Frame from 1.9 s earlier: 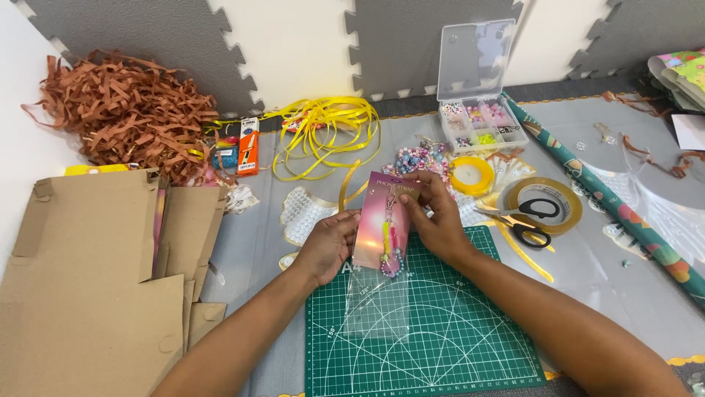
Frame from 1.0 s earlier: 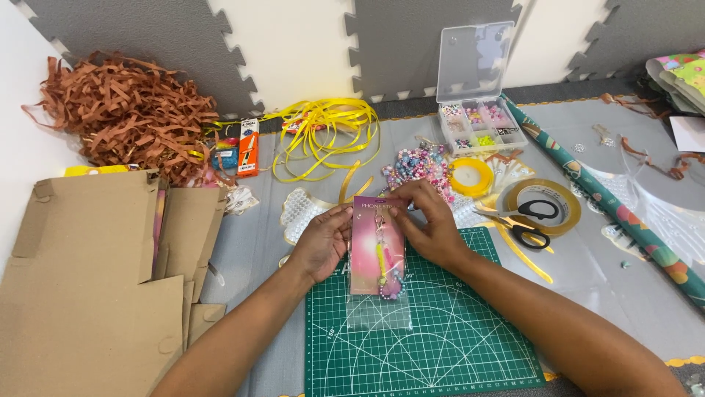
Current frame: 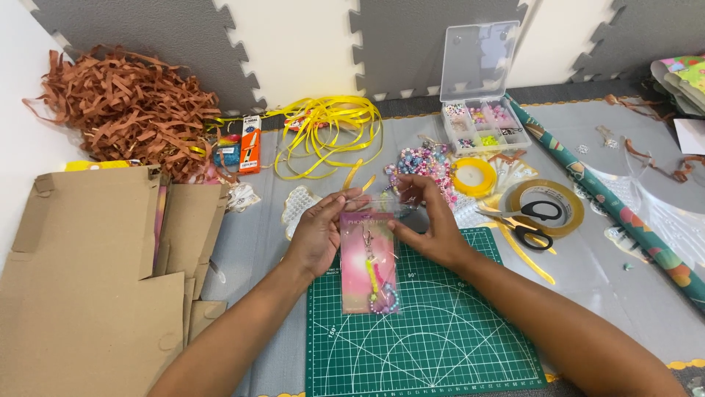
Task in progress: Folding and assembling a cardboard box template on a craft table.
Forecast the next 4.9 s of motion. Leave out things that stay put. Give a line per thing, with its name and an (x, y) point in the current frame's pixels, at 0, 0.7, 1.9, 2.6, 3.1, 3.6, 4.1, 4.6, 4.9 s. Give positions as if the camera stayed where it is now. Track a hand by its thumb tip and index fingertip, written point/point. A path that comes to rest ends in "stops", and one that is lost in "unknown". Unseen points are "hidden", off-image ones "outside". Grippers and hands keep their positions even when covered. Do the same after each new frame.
pink phone strap card in clear sleeve: (369, 260) (378, 258) (372, 222) (378, 244) (378, 256) (381, 263) (365, 230) (324, 176) (249, 168)
left hand: (344, 199)/(358, 189) (364, 210)/(372, 203) (365, 211)/(361, 202) (373, 220)/(374, 220) (373, 220)/(375, 222) (378, 227)/(378, 237) (344, 200)/(343, 215) (309, 178)/(307, 174) (234, 164)/(225, 156)
right hand: (389, 224)/(399, 179) (394, 212)/(385, 196) (395, 211)/(391, 207) (377, 237)/(379, 235) (380, 231)/(381, 235) (379, 231)/(377, 233) (383, 233)/(382, 230) (389, 214)/(382, 211) (389, 213)/(383, 219)

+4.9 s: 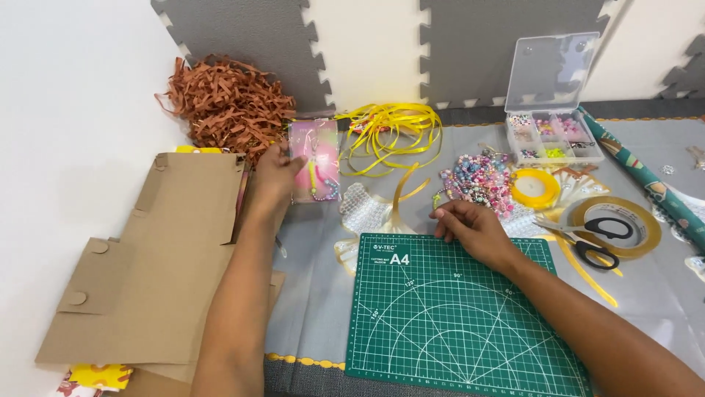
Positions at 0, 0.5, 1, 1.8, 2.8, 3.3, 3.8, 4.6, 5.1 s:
pink phone strap card in clear sleeve: (314, 160) (321, 173) stops
brown cardboard box template: (165, 270) (165, 270) (165, 270) (173, 265) (275, 271) (427, 265) (419, 263) (423, 270) (421, 274)
left hand: (302, 156)/(295, 148) (309, 174)/(303, 165) (307, 171)/(297, 146) (239, 195)/(224, 202) (260, 145)/(255, 144) (474, 182)/(454, 153) (377, 217)/(380, 200) (365, 240)/(370, 210) (375, 200)/(370, 203)
right hand: (438, 211)/(431, 217) (438, 210)/(431, 217) (436, 213)/(429, 219) (437, 226)/(431, 223) (431, 223)/(429, 234) (535, 209)/(474, 226) (475, 257)/(478, 225) (486, 216)/(491, 200) (465, 230)/(478, 200)

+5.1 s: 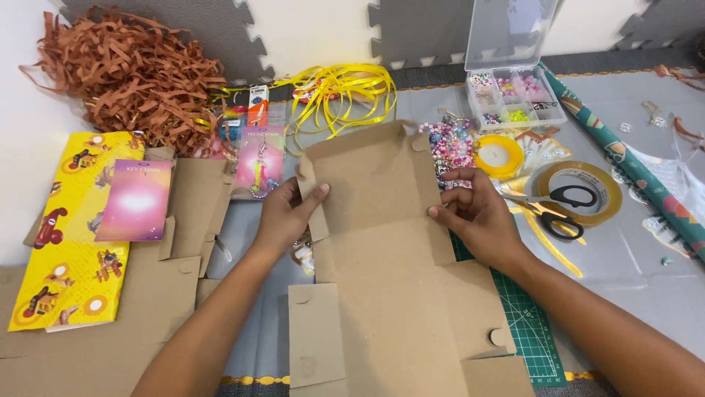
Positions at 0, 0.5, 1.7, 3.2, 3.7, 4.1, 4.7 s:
brown cardboard box template: (388, 270) (387, 273) (405, 246) (387, 239) (393, 218) (392, 212) (393, 209)
left hand: (330, 186)/(325, 189) (314, 180)/(308, 163) (342, 242)/(343, 216) (327, 394)/(355, 281) (341, 269)/(330, 261) (389, 307)/(403, 265) (357, 282)/(366, 264)
right hand: (432, 213)/(443, 178) (437, 216)/(440, 187) (453, 219)/(447, 212) (450, 347)/(419, 290) (452, 252)/(465, 237) (428, 289)/(400, 270) (433, 308)/(429, 254)

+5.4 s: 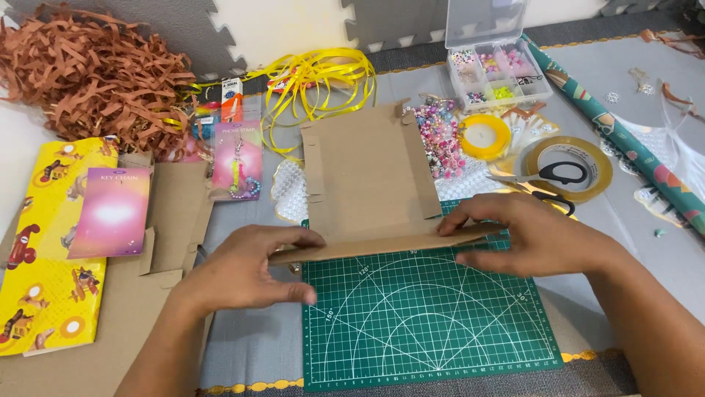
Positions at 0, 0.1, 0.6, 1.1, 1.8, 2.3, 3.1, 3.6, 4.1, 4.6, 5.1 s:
brown cardboard box template: (372, 198) (375, 219) (381, 248) (383, 248) (370, 201) (383, 215) (377, 205) (376, 202) (373, 205) (378, 214) (373, 221)
left hand: (316, 300)/(322, 249) (311, 302)/(328, 247) (305, 309)/(321, 317) (278, 279)/(317, 230) (278, 226)/(289, 230) (279, 255)/(267, 266) (365, 272)/(374, 220) (371, 267)/(367, 214) (360, 274)/(369, 221) (298, 203)/(276, 175) (304, 205)/(268, 168)
right hand: (461, 261)/(442, 237) (469, 294)/(441, 246) (489, 313)/(466, 309) (524, 236)/(442, 232) (475, 201)/(455, 206) (476, 227)/(480, 235) (405, 300)/(389, 222) (398, 294)/(369, 264) (440, 253)/(417, 267) (449, 198)/(460, 161) (459, 206)/(455, 163)

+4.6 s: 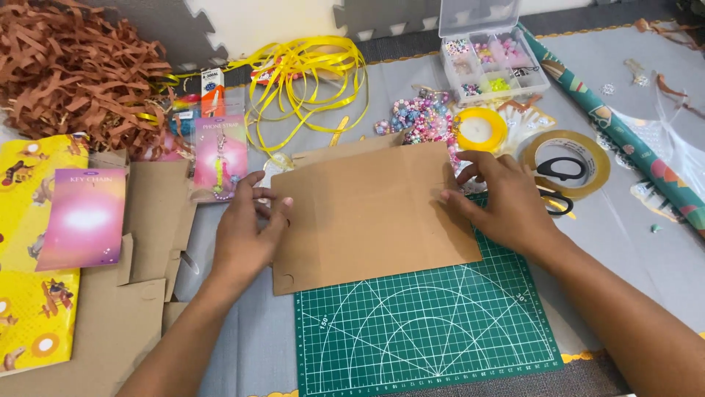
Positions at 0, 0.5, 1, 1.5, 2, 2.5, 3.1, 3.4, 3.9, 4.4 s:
brown cardboard box template: (372, 215) (367, 222) (360, 267) (384, 286) (397, 288) (388, 282) (398, 307) (399, 306) (402, 305) (400, 315)
left hand: (287, 203)/(263, 174) (294, 206)/(254, 167) (195, 384)/(298, 258) (290, 221)/(272, 201) (313, 237)/(289, 203) (313, 233)/(307, 210) (303, 251)/(332, 249) (334, 263)/(344, 247) (345, 276)/(358, 244) (350, 304)/(329, 248)
right hand: (446, 196)/(456, 158) (456, 204)/(452, 160) (527, 164)/(465, 177) (427, 224)/(446, 215) (438, 213)/(439, 195) (434, 216)/(433, 185) (447, 207)/(424, 216) (443, 218)/(425, 226) (413, 265)/(399, 239) (434, 327)/(418, 230)

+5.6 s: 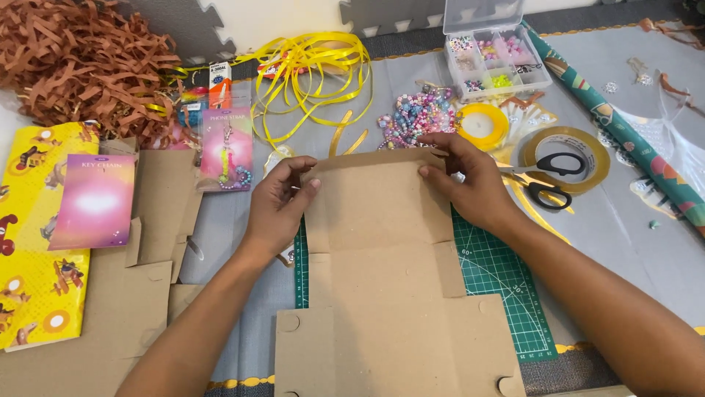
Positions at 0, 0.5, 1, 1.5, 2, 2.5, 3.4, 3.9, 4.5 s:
brown cardboard box template: (388, 281) (387, 284) (387, 285) (392, 277) (394, 262) (389, 269) (379, 255) (394, 258) (389, 253)
left hand: (314, 182)/(316, 162) (309, 177)/(320, 172) (314, 171)/(315, 186) (335, 143)/(338, 127) (362, 138)/(368, 141) (381, 148)/(382, 150) (328, 143)/(323, 148) (334, 134)/(329, 138) (303, 135)/(325, 122)
right hand: (425, 169)/(421, 143) (436, 167)/(421, 154) (439, 170)/(413, 167) (407, 152)/(397, 139) (388, 137)/(387, 122) (391, 149)/(393, 146) (419, 127)/(416, 122) (415, 121)/(417, 124) (438, 99)/(471, 57)

